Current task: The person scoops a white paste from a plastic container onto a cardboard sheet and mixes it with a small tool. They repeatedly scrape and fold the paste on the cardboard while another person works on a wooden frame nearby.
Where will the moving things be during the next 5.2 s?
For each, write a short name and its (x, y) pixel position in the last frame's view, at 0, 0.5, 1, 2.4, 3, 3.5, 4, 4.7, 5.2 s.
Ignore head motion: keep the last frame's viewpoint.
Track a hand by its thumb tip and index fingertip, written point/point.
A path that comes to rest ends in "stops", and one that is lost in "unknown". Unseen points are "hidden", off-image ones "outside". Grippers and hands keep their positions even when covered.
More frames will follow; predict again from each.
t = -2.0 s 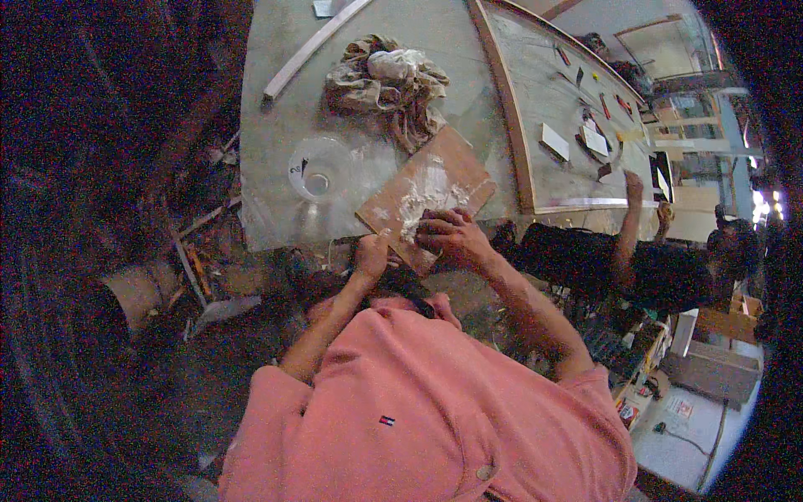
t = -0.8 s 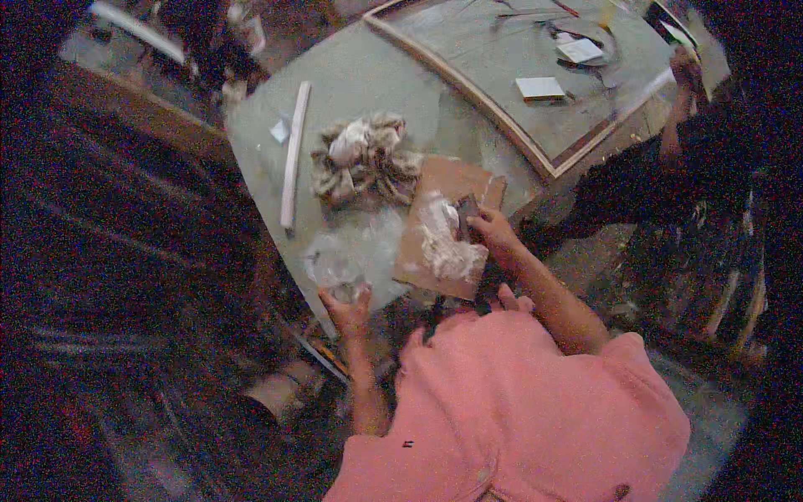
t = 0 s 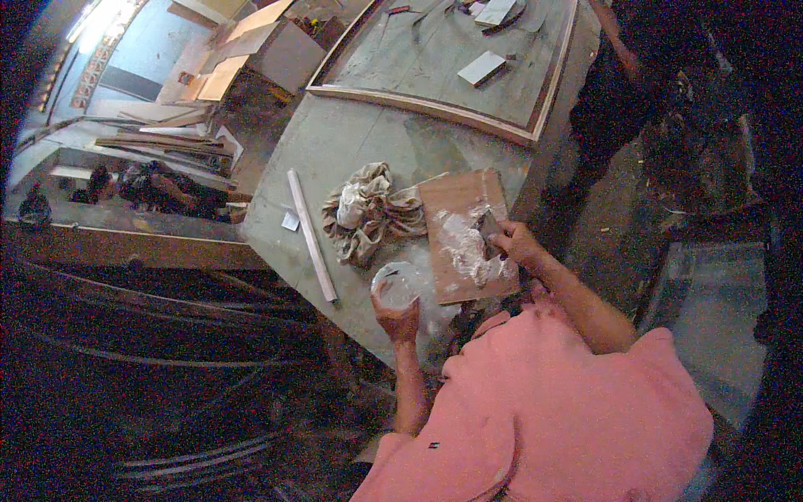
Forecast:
clear plastic cup: (397, 287) (434, 259) (447, 242) (369, 317) (389, 290) stops
brown cardboard sheet with white paste: (469, 236) (469, 236) (469, 236) (469, 236) (469, 236) (461, 237) (467, 225) (489, 224) (487, 223)
small flat scraper: (489, 230) (471, 238) (475, 225) (464, 214) (465, 201) (467, 235) (462, 209) (463, 184) (474, 247)
left hand: (417, 293)/(386, 281) (446, 273)/(411, 264) (440, 263)/(412, 254) (374, 315)/(351, 333) (448, 299)/(421, 296) (463, 308)/(433, 287) (471, 295)/(440, 275) (488, 292)/(460, 272) (485, 295)/(454, 275)
right hand: (489, 237)/(486, 237) (472, 248)/(470, 251) (472, 235)/(472, 240) (477, 219)/(465, 211) (470, 201)/(462, 196) (476, 242)/(471, 239) (466, 219)/(458, 216) (465, 188)/(453, 180) (485, 255)/(478, 252)

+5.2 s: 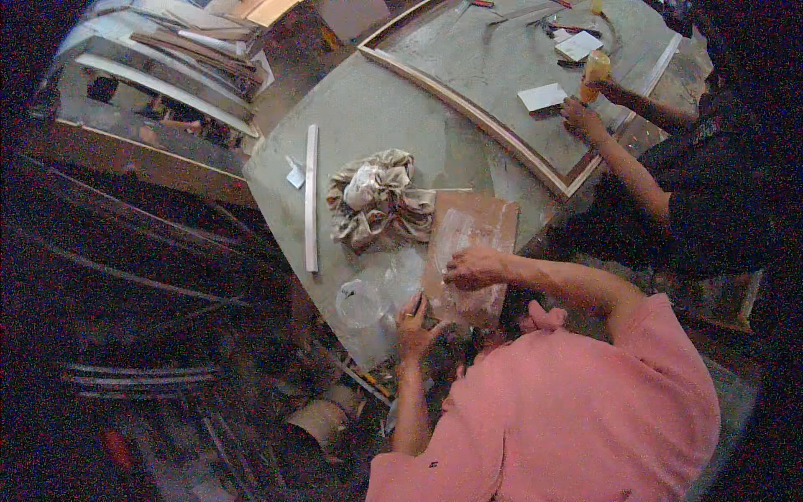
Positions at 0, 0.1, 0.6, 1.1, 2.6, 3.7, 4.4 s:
small flat scraper: (449, 275) (454, 277) (455, 277) (496, 255) (477, 239) (488, 289) (494, 298)
right hand: (457, 286)/(452, 281) (467, 293)/(462, 288) (463, 289)/(457, 283) (497, 265)/(498, 263) (490, 253)/(470, 242) (496, 303)/(491, 288) (494, 310)/(493, 295)

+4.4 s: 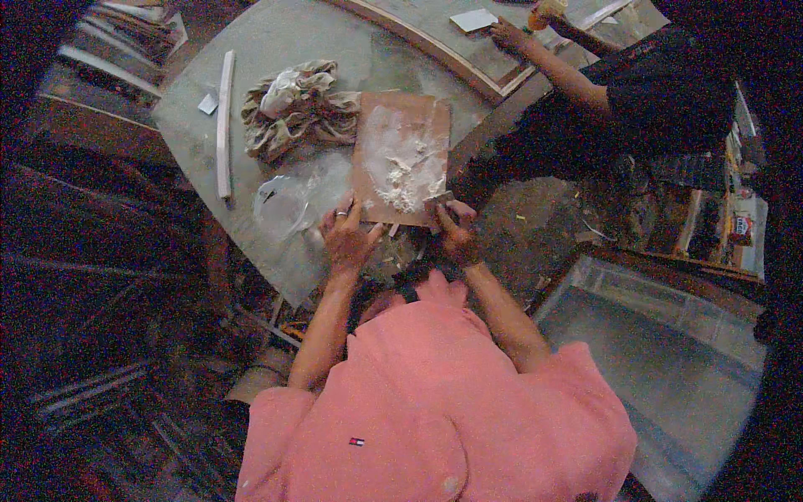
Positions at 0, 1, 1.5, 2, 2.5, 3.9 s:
small flat scraper: (438, 207) (447, 185) (444, 212) (465, 162) (440, 176) (446, 199)
left hand: (379, 228)/(357, 198) (379, 216)/(358, 185) (375, 217)/(354, 188) (382, 212)/(356, 189) (375, 210)/(359, 184) (376, 209)/(362, 187)
right hand: (439, 221)/(438, 203) (450, 192)/(446, 173) (443, 228)/(446, 213) (467, 165)/(466, 153) (452, 185)/(436, 169) (463, 208)/(441, 187)

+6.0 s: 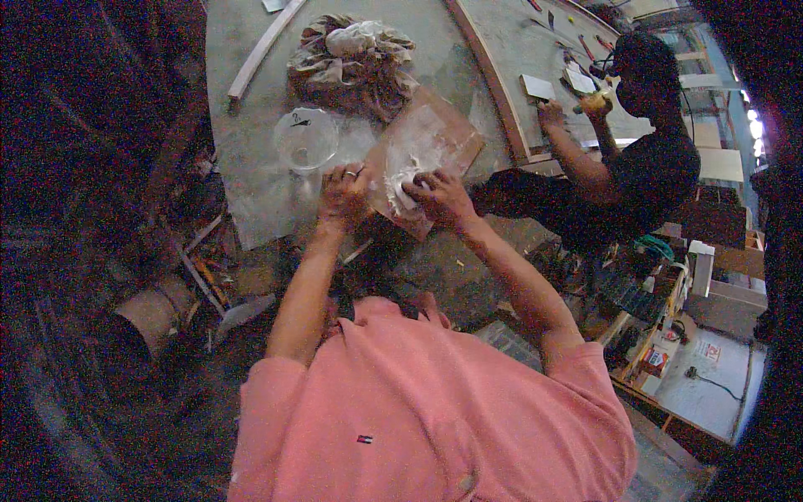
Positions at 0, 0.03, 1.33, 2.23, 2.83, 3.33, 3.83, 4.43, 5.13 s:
brown cardboard sheet with white paste: (420, 159) (420, 161) (423, 161) (421, 163) (417, 161) (415, 149) (408, 155) (384, 157) (392, 150)
small flat scraper: (413, 188) (413, 196) (452, 183) (436, 211) (437, 222) (424, 143) (449, 160) (420, 177) (448, 203)
left hand: (368, 197)/(368, 168) (368, 197)/(368, 169) (370, 198)/(370, 165) (365, 195)/(365, 167) (368, 192)/(363, 167) (369, 188)/(365, 149) (380, 203)/(379, 209) (352, 200)/(352, 209) (363, 194)/(360, 194)
right hand: (429, 200)/(414, 183) (428, 206)/(412, 190) (453, 198)/(446, 194) (442, 233)/(428, 211) (448, 236)/(437, 213) (434, 148)/(423, 145) (455, 166)/(459, 161) (427, 193)/(428, 187) (451, 213)/(451, 210)

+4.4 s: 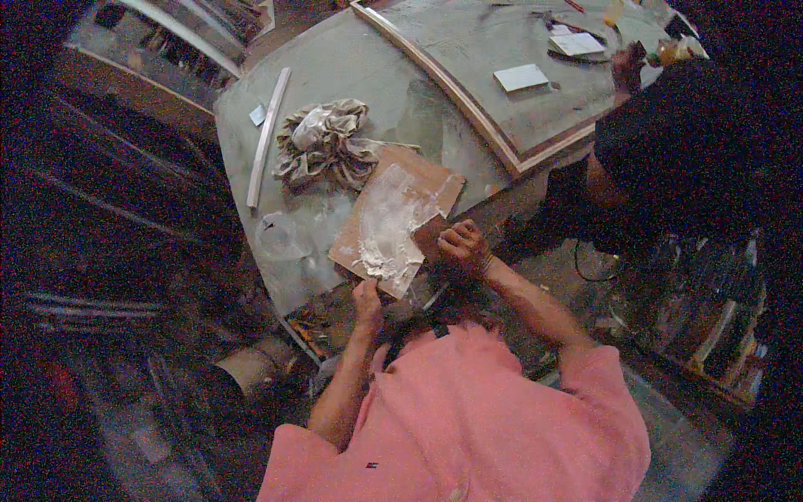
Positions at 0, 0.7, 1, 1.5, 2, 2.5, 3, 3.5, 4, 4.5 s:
brown cardboard sheet with white paste: (395, 220) (400, 210) (392, 229) (391, 237) (395, 235) (418, 208) (410, 200) (409, 175) (416, 182) (421, 182)
small flat scraper: (432, 235) (478, 246) (465, 259) (445, 227) (436, 237) (471, 216) (507, 233) (477, 160) (467, 180) (456, 200)
left hand: (373, 279)/(380, 283) (382, 269)/(384, 266) (370, 278)/(380, 279) (367, 291)/(376, 293) (372, 291)/(378, 294) (392, 265)/(396, 269) (392, 251)/(398, 255) (387, 240)/(396, 242) (395, 241)/(403, 245) (404, 240)/(410, 241)
right hand: (445, 249)/(443, 243) (484, 256)/(484, 251) (475, 258)/(472, 255) (457, 239)/(451, 225) (450, 248)/(440, 230) (482, 230)/(474, 214) (502, 242)/(503, 239) (488, 162)/(487, 158) (472, 178)/(476, 173) (461, 200)/(468, 199)

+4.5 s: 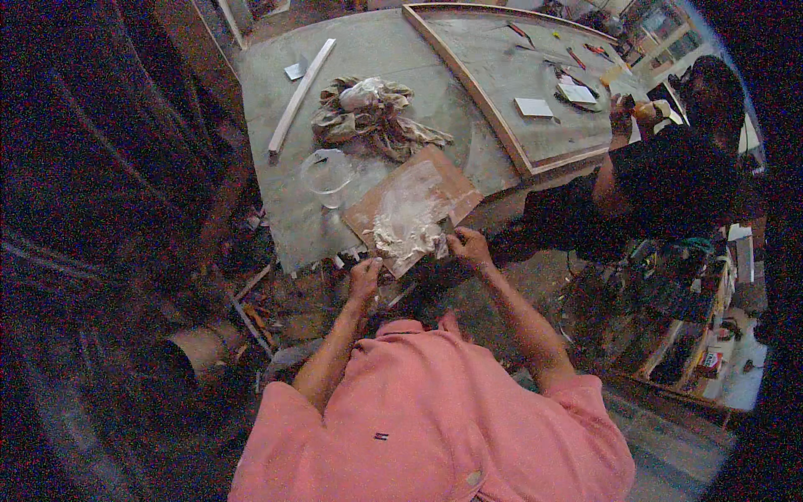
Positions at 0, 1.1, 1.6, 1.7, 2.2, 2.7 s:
small flat scraper: (442, 235) (437, 249) (473, 233) (455, 210) (378, 223) (404, 252)
left hand: (378, 258)/(382, 263) (382, 262)/(389, 267) (373, 262)/(378, 261) (375, 263)/(378, 258) (396, 268)/(397, 259) (399, 268)/(399, 264)
right hand: (448, 236)/(453, 237) (444, 263)/(437, 250) (477, 244)/(482, 230) (463, 220)/(466, 207) (392, 219)/(379, 216) (415, 255)/(404, 251)

